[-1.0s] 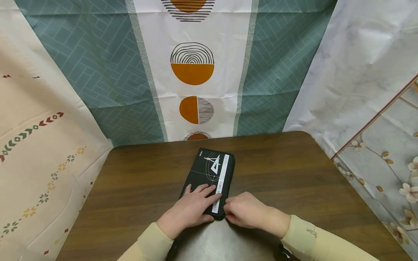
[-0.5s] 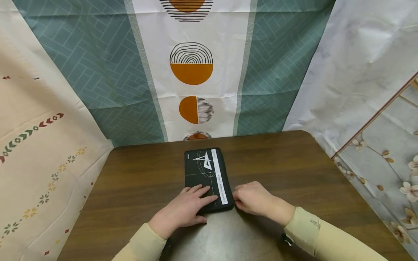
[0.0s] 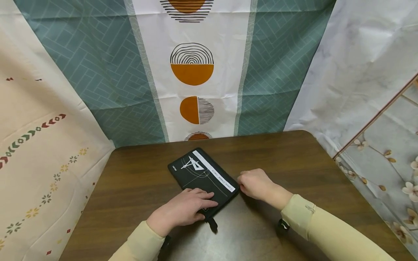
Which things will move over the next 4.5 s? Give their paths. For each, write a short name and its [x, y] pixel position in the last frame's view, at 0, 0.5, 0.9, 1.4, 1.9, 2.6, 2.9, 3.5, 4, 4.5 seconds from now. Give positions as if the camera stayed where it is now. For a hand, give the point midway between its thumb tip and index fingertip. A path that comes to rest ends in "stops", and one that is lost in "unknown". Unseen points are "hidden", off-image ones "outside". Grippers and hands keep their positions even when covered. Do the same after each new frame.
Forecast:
left hand: [210, 213] [213, 206] stops
right hand: [243, 187] [239, 178] [238, 177] [239, 179] [239, 185] [235, 192] [233, 195] [229, 202] [225, 211] [225, 213]

